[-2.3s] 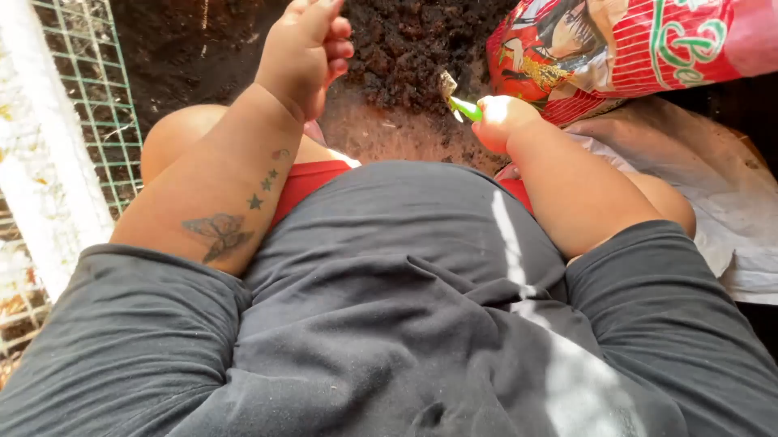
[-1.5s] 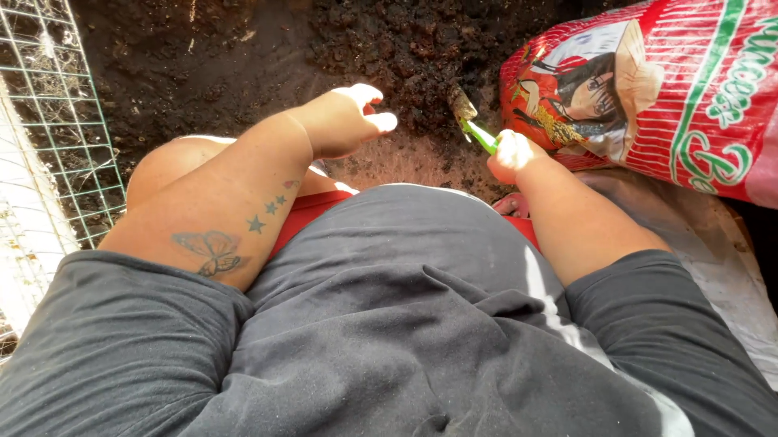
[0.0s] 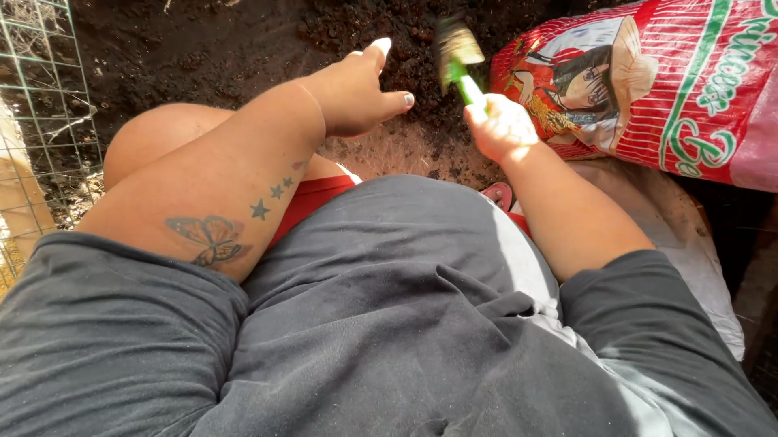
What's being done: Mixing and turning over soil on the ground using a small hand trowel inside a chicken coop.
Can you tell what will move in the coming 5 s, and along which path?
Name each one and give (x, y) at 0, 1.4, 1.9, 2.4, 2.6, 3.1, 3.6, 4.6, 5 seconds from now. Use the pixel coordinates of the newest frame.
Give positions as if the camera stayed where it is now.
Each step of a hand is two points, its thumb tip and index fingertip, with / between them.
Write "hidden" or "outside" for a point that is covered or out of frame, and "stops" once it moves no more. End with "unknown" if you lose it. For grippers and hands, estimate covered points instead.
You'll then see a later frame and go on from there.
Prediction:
green-handled hand trowel: (459, 67) (498, 40) (480, 81) (435, 107) (494, 60) (408, 76) (501, 34) (467, 35) outside
left hand: (409, 98)/(382, 39) (412, 87)/(384, 32) (404, 81)/(372, 22) (404, 90)/(374, 32) (402, 78)/(369, 20) (404, 41)/(370, 13) (410, 41)/(375, 5) (416, 67)/(385, 10) (416, 96)/(392, 51)
right hand: (471, 107)/(480, 118) (506, 81)/(502, 47) (486, 104)/(501, 112) (450, 131)/(469, 124) (495, 91)/(516, 94) (414, 90)/(431, 84) (510, 79)/(509, 49) (482, 77)/(484, 90) (408, 30)/(397, 5)

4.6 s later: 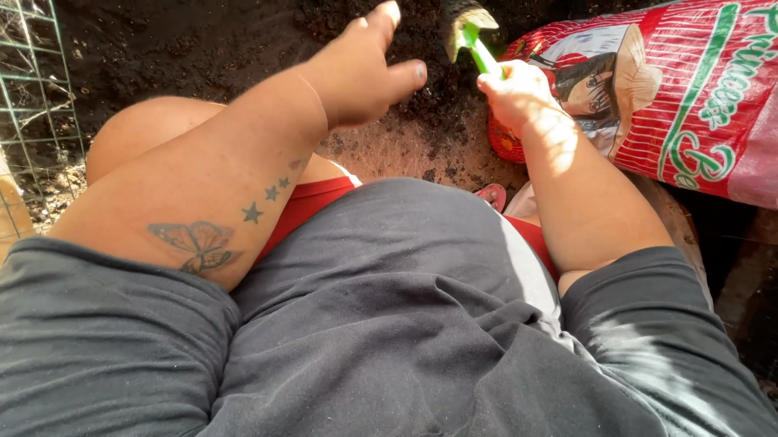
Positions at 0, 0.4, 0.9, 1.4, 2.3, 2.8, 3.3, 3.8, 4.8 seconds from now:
green-handled hand trowel: (470, 35) outside outside (514, 46) (479, 69) (473, 59) (473, 107) (481, 143) (484, 96)
left hand: (423, 69)/(391, 7) (421, 99)/(397, 50) (417, 97)/(393, 54) (419, 116)/(397, 61) (376, 142)/(358, 113) (377, 133)/(359, 100) (387, 134)/(367, 98) (392, 136)/(373, 96) (393, 132)/(376, 95)
right hand: (484, 79)/(485, 92) (411, 28)/(400, 0) (452, 26)/(458, 5) (519, 87)/(519, 96) (468, 154)/(472, 152) (498, 127)/(508, 120) (476, 149)/(494, 150) (479, 169)/(494, 174) (474, 152)/(476, 150)

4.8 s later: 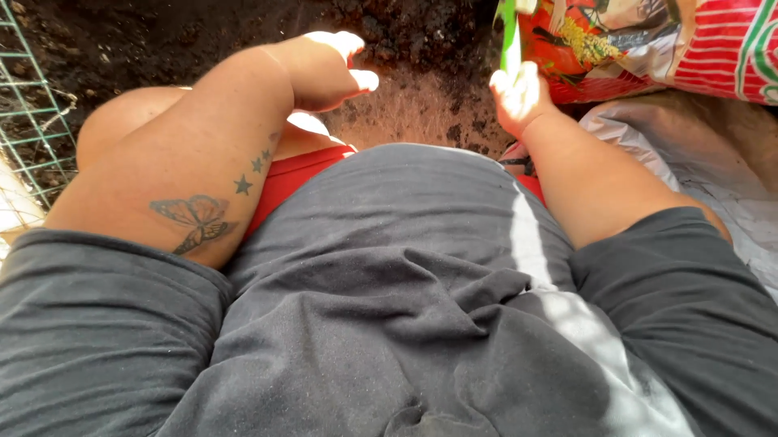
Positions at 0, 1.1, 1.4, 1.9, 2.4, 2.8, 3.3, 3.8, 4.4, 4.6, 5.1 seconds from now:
green-handled hand trowel: (509, 22) (491, 43) (482, 29) outside outside outside outside outside outside outside outside
left hand: (372, 79)/(358, 40) (371, 90)/(359, 47) (375, 88)/(362, 46) (384, 73)/(371, 26) (383, 60)/(371, 31) (368, 70)/(364, 46) (383, 79)/(373, 41) (373, 85)/(359, 36) stops
right hand: (502, 93)/(505, 91) (495, 110)/(500, 116) (496, 100)/(496, 94) (537, 13)/(541, 10) (534, 13)/(544, 7) (524, 27)/(528, 11) (505, 36)/(508, 10) (516, 49)/(523, 11) outside outside outside

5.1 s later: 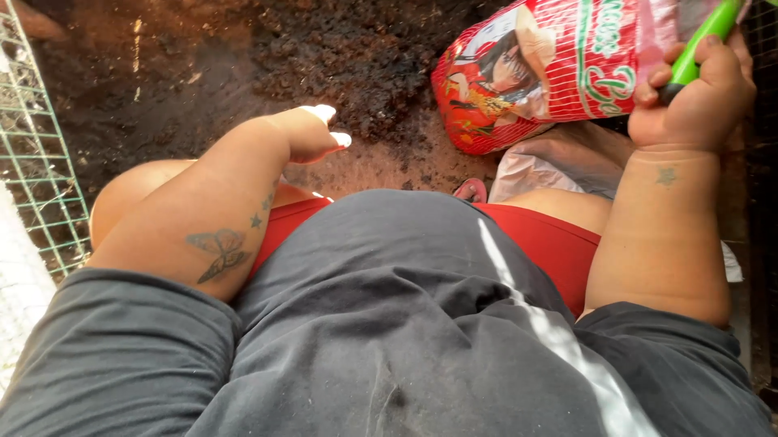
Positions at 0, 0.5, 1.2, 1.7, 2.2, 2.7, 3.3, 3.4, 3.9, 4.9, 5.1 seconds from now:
green-handled hand trowel: (710, 34) (443, 88) (437, 107) (410, 102) (439, 103) (417, 101) (415, 79) (420, 76) (512, 57) (419, 110) (442, 77)
left hand: (347, 138)/(328, 109) (342, 140)/(324, 112) (340, 137)/(319, 110) (339, 136)/(317, 113) (339, 133)/(320, 114) (342, 135)/(324, 116) (340, 143)/(320, 117) (340, 143)/(319, 117) (338, 141)/(315, 114) (332, 149)/(310, 127) (335, 150)/(313, 128)
right hand: (692, 47)/(701, 26) (453, 134)/(451, 134) (445, 139)/(445, 144) (421, 131)/(421, 133) (456, 138)/(453, 125) (421, 115)/(422, 138) (430, 130)/(433, 127) (432, 127)/(435, 123) (503, 45)/(496, 51) (442, 139)/(436, 117) (446, 135)/(449, 129)

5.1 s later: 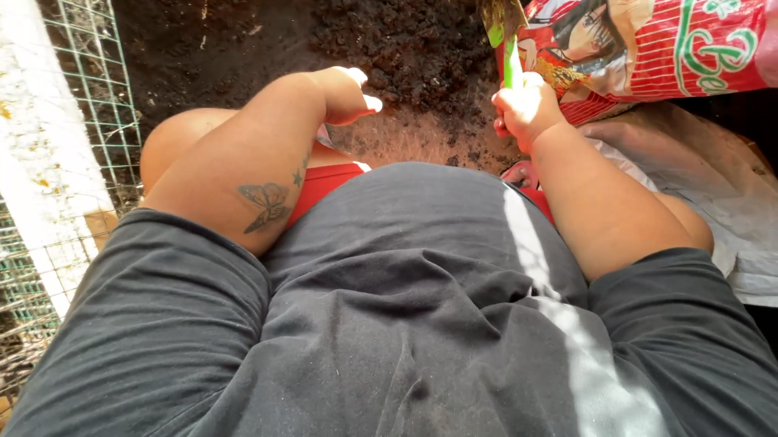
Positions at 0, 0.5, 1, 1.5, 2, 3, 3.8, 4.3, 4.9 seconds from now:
green-handled hand trowel: (507, 34) (502, 64) (502, 89) (482, 95) (469, 78) (492, 39) outside outside (535, 49)
left hand: (379, 102)/(360, 78) (383, 97)/(365, 67) (386, 85)/(360, 33) (386, 79)/(362, 34) (382, 77)/(361, 39) (385, 99)/(369, 60) (386, 105)/(373, 69) stops
right hand: (501, 101)/(507, 95) (505, 111)/(509, 107) (517, 126)/(514, 135) (504, 127)/(498, 127) (479, 111)/(488, 121) (501, 99)/(507, 100) (751, 29)/outside outside (526, 99)/(539, 87)

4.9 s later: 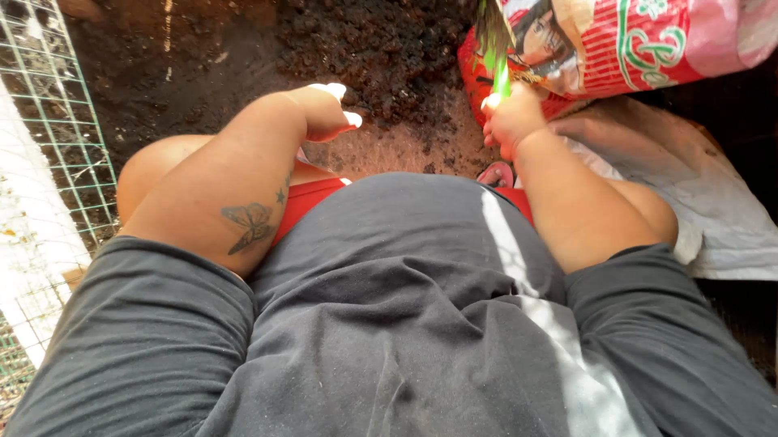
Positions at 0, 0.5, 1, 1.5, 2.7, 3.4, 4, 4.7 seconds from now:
green-handled hand trowel: (496, 51) (482, 43) (472, 62) (492, 51) (488, 40) (469, 50) (450, 58) (452, 62)
left hand: (358, 115)/(340, 85) (354, 120)/(328, 94) (356, 130)/(330, 100) (360, 150)/(337, 128) (357, 146)/(336, 124) (329, 129)/(317, 112) (348, 37)/(314, 43) (321, 86)/(331, 70)
right hand: (493, 99)/(504, 86) (478, 99)/(483, 90) (480, 117)/(489, 106) (503, 112)/(515, 96) (497, 100)/(502, 92) (472, 107)/(480, 108) (456, 107)/(460, 108) (459, 109)/(463, 113)

